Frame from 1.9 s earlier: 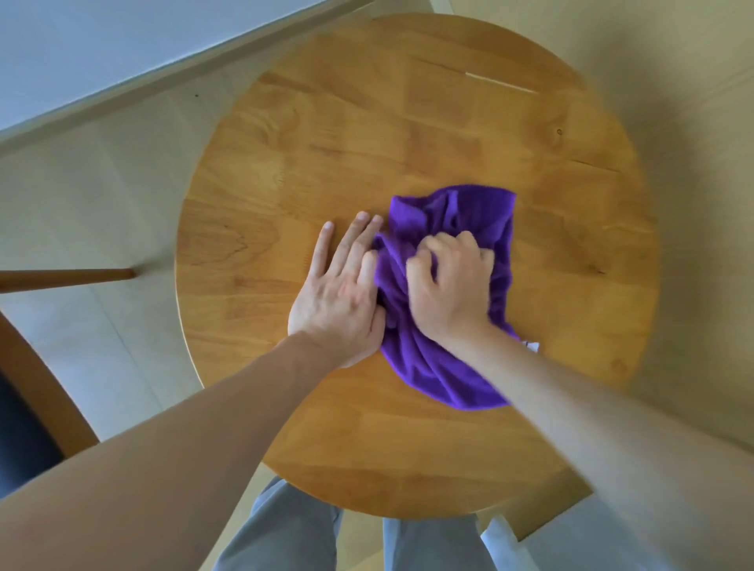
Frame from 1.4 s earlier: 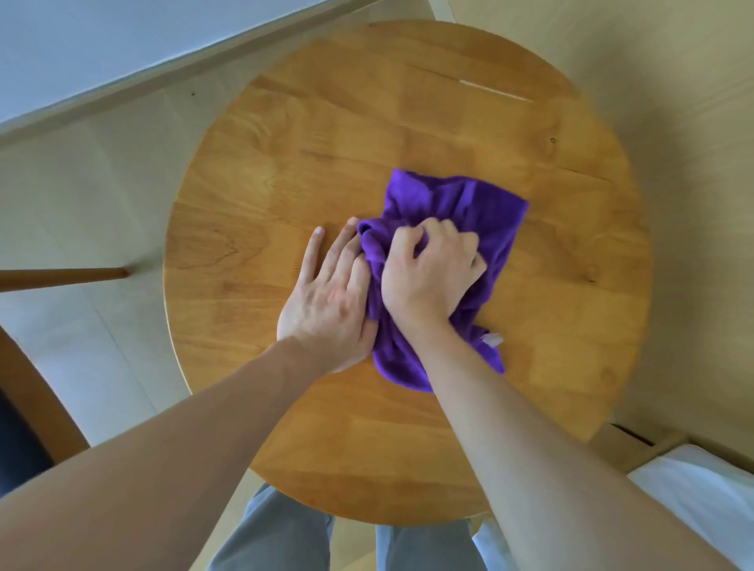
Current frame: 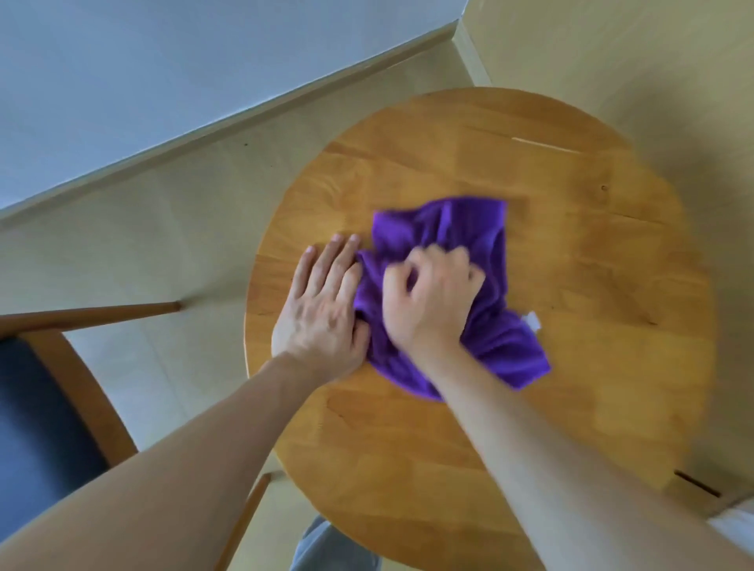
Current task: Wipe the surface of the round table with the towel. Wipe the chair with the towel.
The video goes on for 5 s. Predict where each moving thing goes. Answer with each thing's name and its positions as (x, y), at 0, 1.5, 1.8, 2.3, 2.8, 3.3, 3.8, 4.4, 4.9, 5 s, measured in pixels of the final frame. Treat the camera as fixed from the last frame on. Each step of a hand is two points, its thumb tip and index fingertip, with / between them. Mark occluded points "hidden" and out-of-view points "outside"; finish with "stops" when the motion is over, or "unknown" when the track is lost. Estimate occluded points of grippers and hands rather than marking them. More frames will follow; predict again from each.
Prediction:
purple towel: (448, 297) (445, 353) (450, 382) (475, 470) (464, 478) (462, 467) outside outside outside outside
left hand: (358, 318)/(355, 268) (357, 309)/(356, 268) (359, 311)/(358, 271) (423, 428)/(421, 384) (417, 434)/(412, 418) (414, 419)/(398, 424) (398, 564)/(385, 567) outside outside outside
right hand: (406, 263)/(404, 283) (414, 328)/(417, 340) (417, 360)/(422, 371) (442, 443)/(443, 440) (470, 404)/(476, 401) (463, 377)/(486, 359) (462, 498)/(475, 502) outside outside outside

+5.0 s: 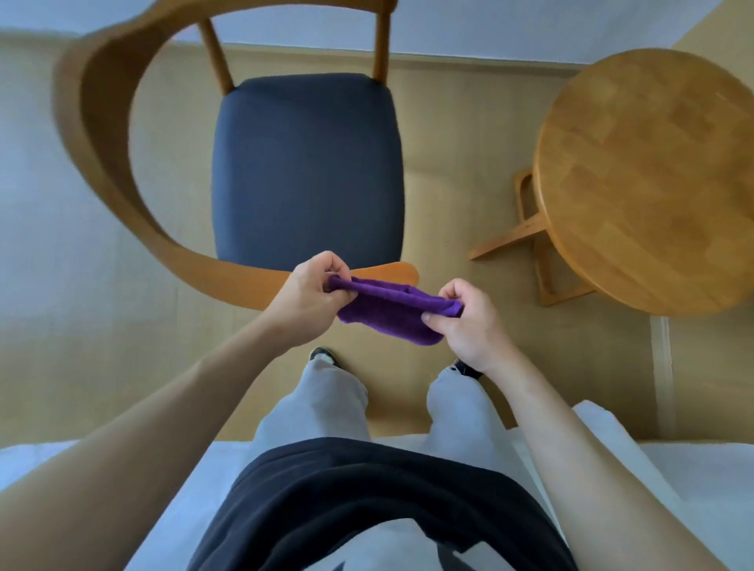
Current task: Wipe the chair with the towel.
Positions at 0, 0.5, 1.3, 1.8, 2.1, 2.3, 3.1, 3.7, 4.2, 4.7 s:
purple towel: (395, 306) (362, 289) (354, 284) (359, 281) (322, 288) (324, 289) (306, 288) (355, 290) (346, 282) (364, 283)
left hand: (345, 291)/(344, 287) (330, 258)/(330, 252) (332, 265)/(319, 274) (322, 258)/(305, 268) (280, 256)/(259, 273) (276, 255)/(257, 272) stops
right hand: (425, 315)/(441, 311) (383, 258)/(398, 258) (376, 251)/(383, 265) (387, 244)/(389, 256) (317, 262)/(335, 262) (323, 260)/(341, 269) (299, 267)/(316, 273) (371, 253)/(389, 258) (342, 259)/(366, 260) (367, 258)/(404, 260)

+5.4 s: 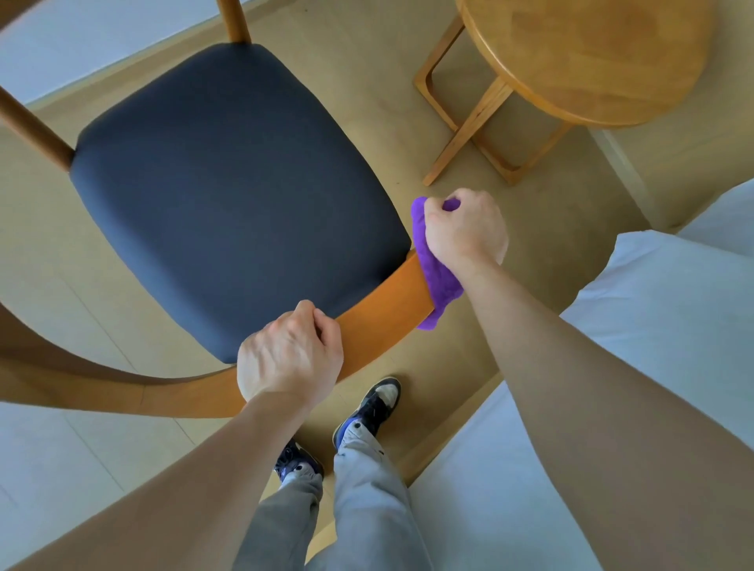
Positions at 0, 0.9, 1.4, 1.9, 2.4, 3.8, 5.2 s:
purple towel: (441, 257) (428, 257) (381, 305) (303, 354) (354, 324) (231, 382) (143, 393)
left hand: (311, 310)/(308, 346) (312, 308)/(308, 342) (314, 309)/(307, 340) (205, 365)/(187, 387) (196, 367)/(180, 397) (35, 341)/(16, 339) outside
right hand: (438, 199)/(442, 211) (424, 220)/(436, 218) (369, 284)/(383, 264) (285, 331)/(319, 299) (337, 302)/(355, 279) (172, 359)/(203, 359) (76, 340)/(99, 369)

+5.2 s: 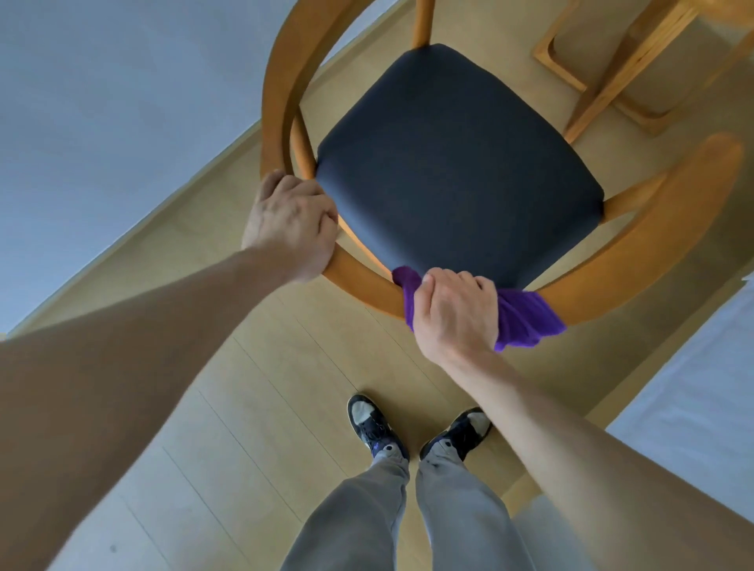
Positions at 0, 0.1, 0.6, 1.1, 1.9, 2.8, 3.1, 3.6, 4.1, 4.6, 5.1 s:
purple towel: (483, 312) (443, 306) (408, 290) (367, 292) (322, 238) (294, 152) (297, 148) (315, 61) outside outside outside
left hand: (326, 204)/(331, 230) (324, 204)/(330, 229) (307, 194)/(320, 175) (303, 193)/(323, 184) (258, 208)/(273, 253) (261, 110)/(271, 140) (280, 111)/(275, 120) (313, 60)/(275, 23) outside outside outside
right hand: (434, 274)/(433, 302) (400, 258)/(394, 282) (380, 252)/(375, 270) (349, 222)/(343, 252) (270, 178)/(288, 181) (274, 82)/(302, 98) (300, 103)/(312, 125) (325, 22)/(339, 28) outside outside outside

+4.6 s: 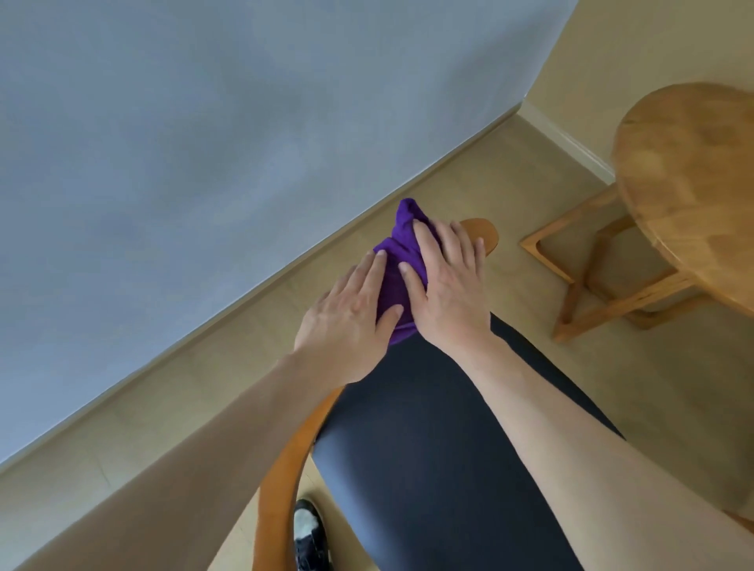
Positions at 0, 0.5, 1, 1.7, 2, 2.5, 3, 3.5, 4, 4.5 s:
purple towel: (401, 280) (437, 249) (441, 237) (406, 275) (432, 246) (430, 248) (426, 253) (393, 275) (356, 317) (316, 377)
left hand: (395, 301)/(378, 246) (413, 291)/(408, 239) (403, 304)/(395, 261) (383, 306)/(382, 245) (386, 306)/(382, 248) (386, 303)/(384, 247) (390, 302)/(385, 249) (338, 385)/(334, 317) (309, 434)/(285, 365) (313, 426)/(297, 356)
right hand: (406, 262)/(418, 224) (448, 229)/(493, 198) (456, 247)/(473, 205) (435, 279)/(441, 242) (448, 257)/(454, 216) (468, 256)/(465, 208) (473, 253)/(468, 209) (437, 265)/(436, 225) (405, 299)/(399, 260) (361, 356)/(352, 318)

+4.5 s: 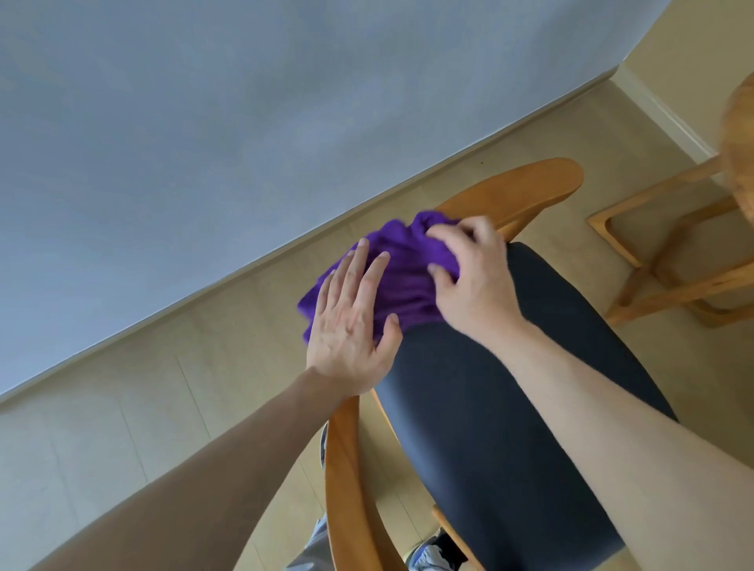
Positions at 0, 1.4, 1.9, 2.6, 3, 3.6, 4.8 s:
purple towel: (395, 277) (357, 462) outside outside outside outside outside
left hand: (389, 314)/(382, 254) (322, 446)/(311, 403) outside/(323, 566) outside outside outside outside
right hand: (435, 267)/(432, 232) (364, 446)/(356, 410) outside/(413, 521) outside outside outside outside

